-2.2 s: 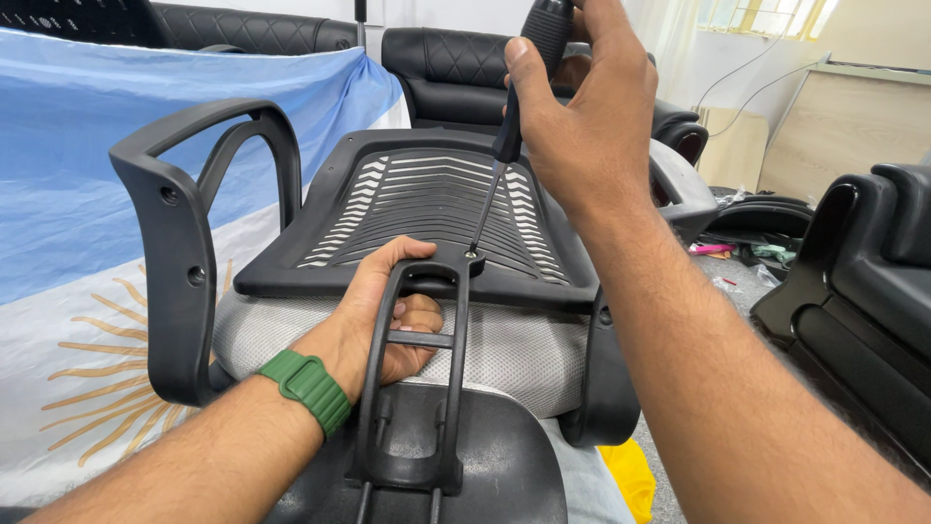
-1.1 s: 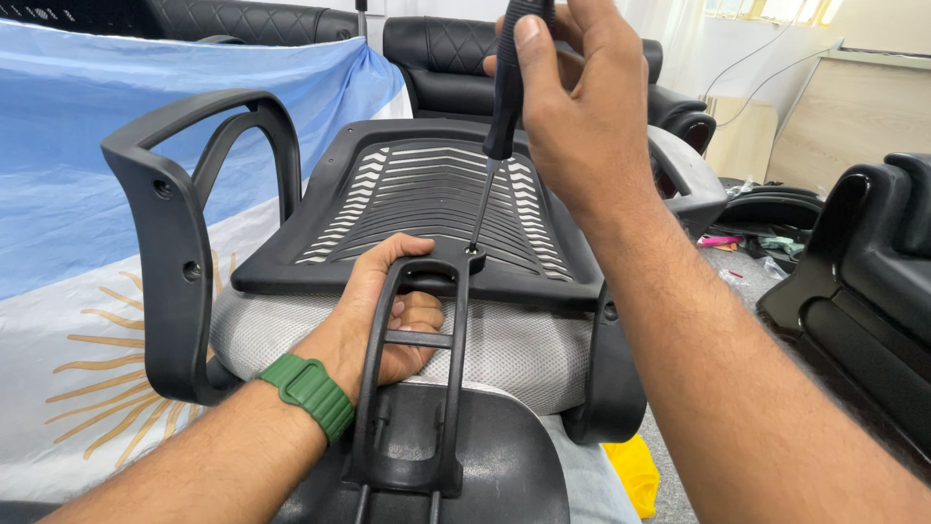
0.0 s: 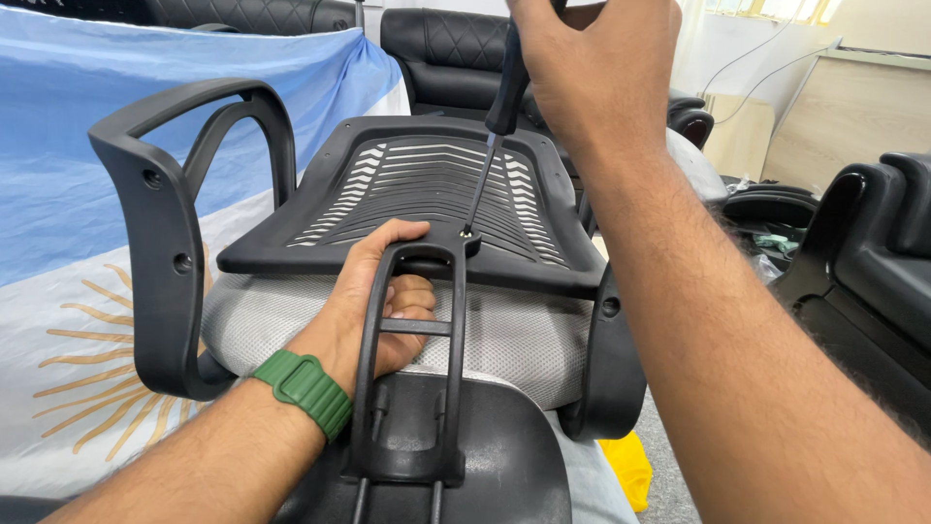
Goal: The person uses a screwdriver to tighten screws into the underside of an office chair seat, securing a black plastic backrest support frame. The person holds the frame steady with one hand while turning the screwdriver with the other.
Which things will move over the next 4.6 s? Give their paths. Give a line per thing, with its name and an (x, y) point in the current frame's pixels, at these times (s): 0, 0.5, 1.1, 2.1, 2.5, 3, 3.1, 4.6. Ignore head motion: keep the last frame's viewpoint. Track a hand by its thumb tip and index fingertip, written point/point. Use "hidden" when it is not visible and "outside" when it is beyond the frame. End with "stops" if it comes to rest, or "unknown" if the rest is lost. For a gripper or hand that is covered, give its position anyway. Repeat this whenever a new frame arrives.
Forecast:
black-handled screwdriver: (503, 111) (495, 99) (503, 94) (495, 86) (491, 90) (487, 94) (485, 93) (494, 93)
black headrest with support bracket: (410, 412) (432, 418) (433, 417) (422, 411) stops
black slatted chair backrest: (425, 196) (413, 191) (416, 189) (406, 196) (417, 196) stops
left hand: (423, 219)/(380, 265) (424, 214)/(394, 261) (423, 217)/(393, 263) (418, 205)/(392, 250) (417, 211)/(391, 256) (416, 211)/(396, 253) (416, 212)/(391, 253) (401, 209)/(435, 304)
right hand: outside outside/(521, 34) outside outside unknown

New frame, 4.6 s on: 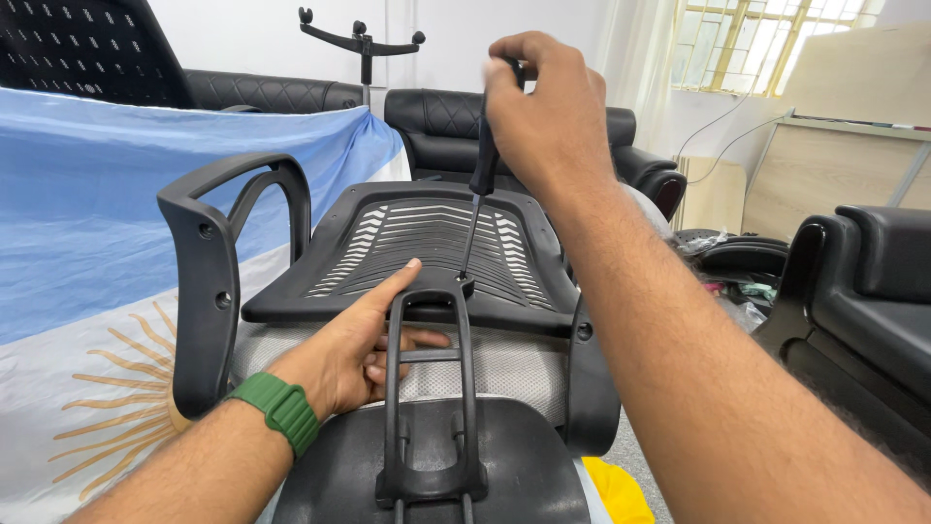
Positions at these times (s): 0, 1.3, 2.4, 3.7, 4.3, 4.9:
black-handled screwdriver: (484, 172) (465, 182) stops
left hand: (413, 261)/(441, 341) (465, 275)/(460, 271) (471, 266)/(458, 261) (470, 260)/(458, 270) (468, 269)/(454, 262) (471, 270)/(453, 260)
right hand: (496, 83)/(499, 47) (441, 91)/(466, 76) (456, 99)/(473, 56) (456, 110)/(477, 76) (445, 110)/(470, 76) (460, 99)/(476, 54)

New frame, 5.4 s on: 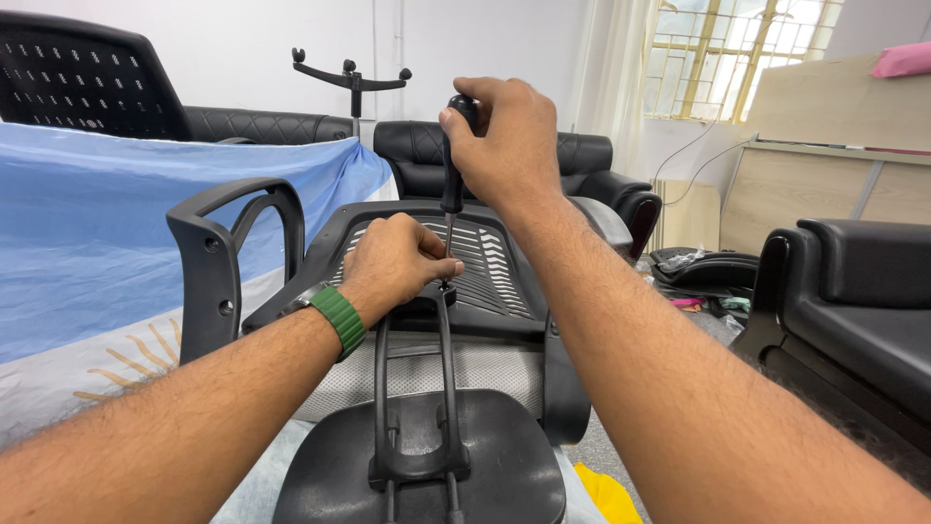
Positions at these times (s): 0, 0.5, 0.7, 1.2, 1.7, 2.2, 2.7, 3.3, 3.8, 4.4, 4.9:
left hand: (460, 271)/(445, 265) (458, 270)/(444, 264) (451, 270)/(448, 262) (452, 270)/(446, 264) (450, 272)/(452, 257) (449, 272)/(447, 265) (452, 271)/(446, 268) (453, 269)/(441, 264) (451, 251)/(451, 253) stops
right hand: (450, 117)/(463, 89) (438, 119)/(451, 91) (446, 115)/(449, 83) (433, 106)/(434, 87) (442, 112)/(458, 92) (446, 117)/(464, 94) (433, 124)/(455, 96) (442, 119)/(459, 90) (443, 123)/(460, 90) (431, 149)/(476, 100) (428, 161)/(462, 124)

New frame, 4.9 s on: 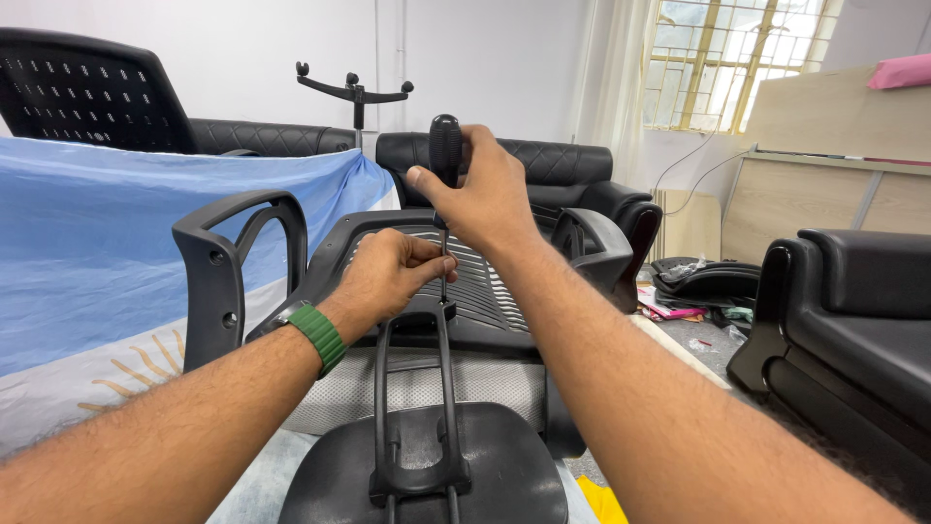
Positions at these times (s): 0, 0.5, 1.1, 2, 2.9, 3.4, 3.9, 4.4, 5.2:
black-handled screwdriver: (442, 210) (447, 208) (447, 208) (436, 209) (458, 210) (455, 212) (463, 217) (496, 221) (498, 336)
left hand: (449, 266)/(447, 274) (455, 266)/(450, 270) (453, 268)/(450, 268) (453, 258)/(445, 266) (459, 284)/(442, 282) (458, 297)/(443, 287) (437, 300)/(441, 284) (422, 294)/(424, 285) (424, 294)/(407, 296)
right hand: (426, 179)/(460, 142) (438, 182)/(463, 173) (435, 196)/(466, 185) (431, 218)/(449, 204) (435, 207)/(463, 196) (424, 198)/(456, 194) (445, 207)/(478, 181) (485, 184)/(514, 184) (444, 290)/(462, 308)

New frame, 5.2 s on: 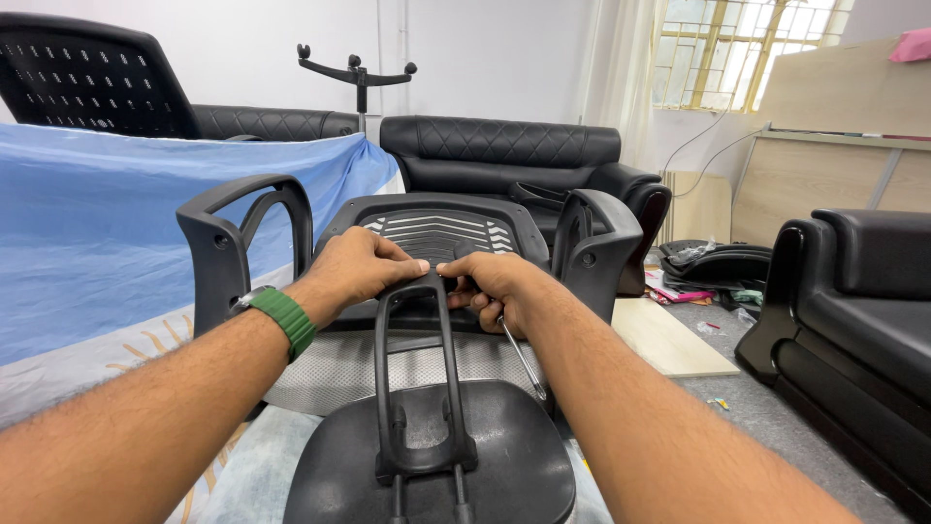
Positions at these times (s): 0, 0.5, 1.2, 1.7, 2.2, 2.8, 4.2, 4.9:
black-handled screwdriver: (498, 313) (491, 315) (488, 316) (492, 315) (498, 347) (505, 353) (482, 363) (492, 290)
black headrest with support bracket: (422, 418) (422, 418) (422, 419) (423, 419) (422, 432) (423, 435) (423, 441) (410, 390)
black slatted chair backrest: (431, 252) (430, 252) (429, 249) (428, 252) (425, 262) (422, 264) (420, 270) (411, 219)
left hand: (424, 272)/(407, 275) (425, 269)/(410, 273) (443, 268)/(434, 262) (426, 254)/(424, 257) (353, 275)/(349, 288) (355, 309)/(341, 310) (326, 307)/(317, 316) (351, 245)/(338, 243)
right hand: (444, 268)/(461, 285) (447, 257)/(460, 279) (450, 248)/(457, 282) (439, 279)/(453, 301) (450, 296)/(458, 323) (452, 304)/(462, 332) (436, 288)/(444, 319) (443, 251)/(462, 281)

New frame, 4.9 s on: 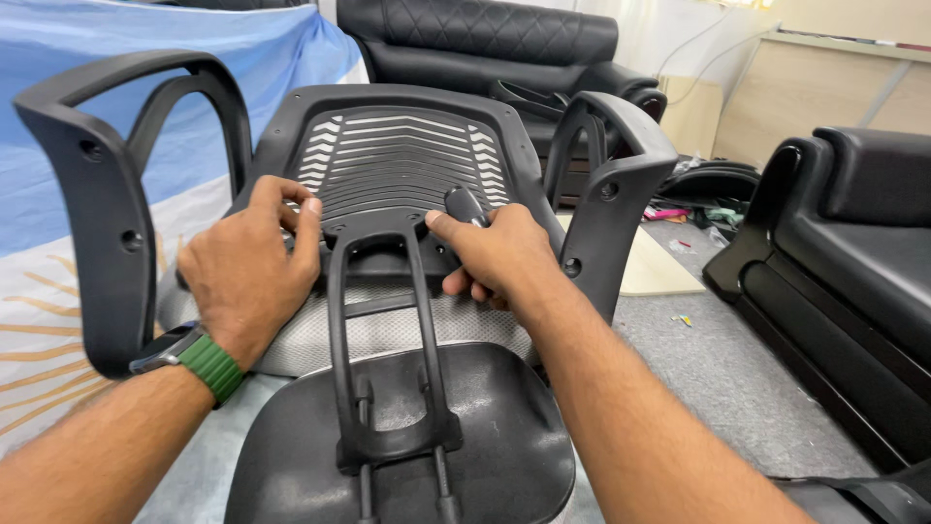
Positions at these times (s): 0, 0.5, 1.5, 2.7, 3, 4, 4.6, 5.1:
black-handled screwdriver: (496, 269) (502, 272) (515, 304) (479, 308) (483, 313) (487, 295) (489, 281) (488, 278)
black headrest with support bracket: (393, 390) (395, 396) (416, 420) (421, 424) (424, 423) (423, 420) stops
black slatted chair backrest: (396, 175) (403, 167) (406, 192) (406, 202) (401, 206) (393, 203) stops
silver screw: hidden hidden hidden hidden (304, 303) (348, 247) (343, 245) (344, 236)
silver screw: hidden hidden hidden hidden (295, 339) (325, 292) (321, 291) (322, 283)
left hand: (316, 207)/(300, 203) (316, 207)/(302, 213) (339, 228)/(324, 232) (298, 280)/(316, 297) (294, 285)/(315, 300) (339, 229)/(364, 246) (336, 225)/(359, 245) (336, 216)/(361, 234)
right hand: (437, 219)/(459, 257) (452, 202)/(462, 239) (464, 250)/(489, 277) (441, 249)/(441, 256) (449, 247)/(448, 260) (434, 237)/(440, 242) (432, 227)/(442, 232) (435, 225)/(438, 234)

